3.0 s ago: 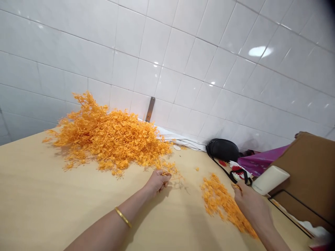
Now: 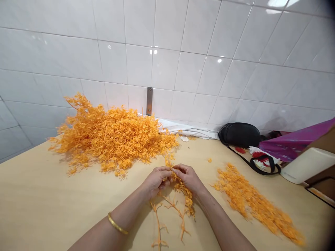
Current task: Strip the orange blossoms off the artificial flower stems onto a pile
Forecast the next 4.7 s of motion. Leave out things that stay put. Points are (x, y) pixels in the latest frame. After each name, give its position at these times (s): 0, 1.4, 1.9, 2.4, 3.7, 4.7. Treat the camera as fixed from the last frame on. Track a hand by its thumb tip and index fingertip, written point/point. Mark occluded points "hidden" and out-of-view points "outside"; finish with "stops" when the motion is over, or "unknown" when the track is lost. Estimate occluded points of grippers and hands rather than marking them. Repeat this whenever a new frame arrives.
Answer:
left hand: (175, 172)/(173, 173) (182, 174)/(175, 176) (185, 174)/(178, 177) (177, 172)/(171, 174) (165, 164)/(163, 167) (175, 175)/(174, 174)
right hand: (174, 167)/(172, 170) (196, 157)/(192, 166) (200, 157)/(197, 165) (219, 157)/(218, 166) (183, 174)/(184, 179) (185, 167)/(189, 171)

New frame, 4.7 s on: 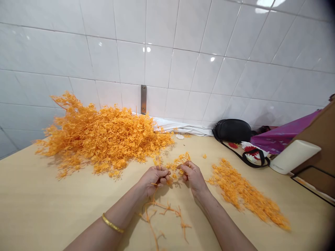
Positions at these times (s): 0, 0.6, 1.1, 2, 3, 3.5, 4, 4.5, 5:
orange artificial flower stem: (161, 195) (162, 196) (162, 197) (165, 197) (169, 192) (174, 195) stops
left hand: (171, 173)/(170, 172) (169, 166)/(165, 169) (169, 166)/(165, 170) (170, 169)/(168, 173) (167, 167)/(159, 173) (176, 166)/(175, 175) (175, 171)/(173, 175) (181, 176)/(178, 181) (176, 175)/(173, 179)
right hand: (180, 164)/(184, 169) (178, 169)/(179, 173) (195, 155)/(196, 165) unknown

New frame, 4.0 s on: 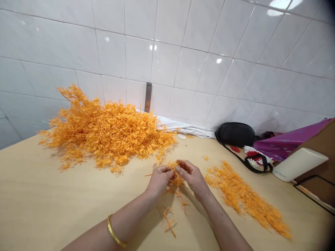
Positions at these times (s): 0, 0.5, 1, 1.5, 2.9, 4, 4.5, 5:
orange artificial flower stem: (174, 192) (176, 195) (176, 193) (174, 196) (170, 194) (168, 188) (171, 190) (169, 192)
left hand: (177, 171)/(175, 175) (183, 176)/(180, 181) (178, 175)/(174, 179) (174, 178)/(172, 181) (178, 171)/(173, 177) (167, 164)/(166, 167) (170, 165)/(168, 169) (166, 162)/(165, 165)
right hand: (178, 166)/(177, 164) (194, 158)/(196, 165) (182, 168)/(180, 168) (179, 171)/(180, 175) (191, 159)/(193, 168) (186, 165)/(183, 162) (178, 167)/(182, 175) (176, 158)/(180, 168)

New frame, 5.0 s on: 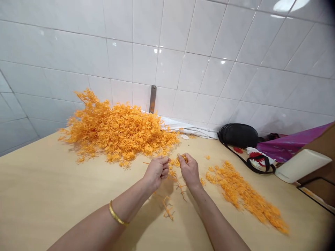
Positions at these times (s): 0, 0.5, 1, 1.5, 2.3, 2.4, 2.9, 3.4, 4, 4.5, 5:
orange artificial flower stem: (172, 184) (154, 203) (154, 188) (174, 201) (170, 204) (172, 204) (167, 199) (162, 206) (168, 190) (168, 194) (165, 193)
left hand: (169, 158)/(168, 160) (160, 182)/(155, 187) (149, 197)/(148, 203) (171, 194)/(174, 188) (169, 178)/(166, 185) (171, 177)/(171, 183) (164, 155)/(168, 161) (175, 167)/(174, 166) (178, 165)/(175, 162) (176, 166)/(175, 163) (176, 158)/(176, 162)
right hand: (179, 155)/(182, 163) (186, 163)/(183, 162) (187, 167)/(185, 163) (190, 171)/(188, 164) (179, 180)/(177, 184) (181, 177)/(179, 182) (180, 185)/(179, 191) (179, 187)/(175, 184) (178, 158)/(180, 165) (194, 158)/(194, 165) (179, 157)/(179, 159)

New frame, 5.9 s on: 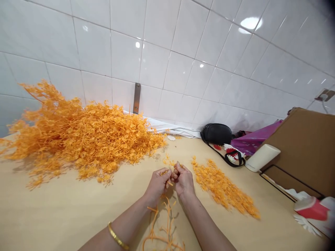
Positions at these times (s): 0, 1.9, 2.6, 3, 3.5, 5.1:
left hand: (174, 169)/(174, 178) (171, 170)/(168, 173) (175, 170)/(173, 178) (175, 172)/(173, 179) (170, 166)/(172, 176) (167, 170)/(170, 173)
right hand: (175, 161)/(176, 168) (171, 163)/(172, 170) (176, 162)/(177, 167) (174, 162)/(176, 170) (185, 157)/(186, 165) unknown

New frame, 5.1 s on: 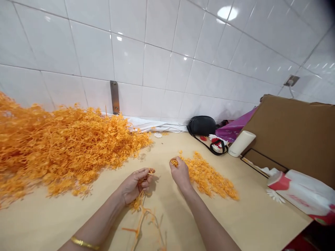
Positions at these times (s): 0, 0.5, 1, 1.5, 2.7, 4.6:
orange artificial flower stem: (143, 211) (140, 225) (151, 213) (146, 206) (135, 212) (211, 220)
left hand: (148, 170)/(152, 172) (135, 160)/(149, 168) (136, 160)/(152, 169) (156, 180)/(159, 178) (153, 178)/(153, 185) (283, 160)/(273, 164)

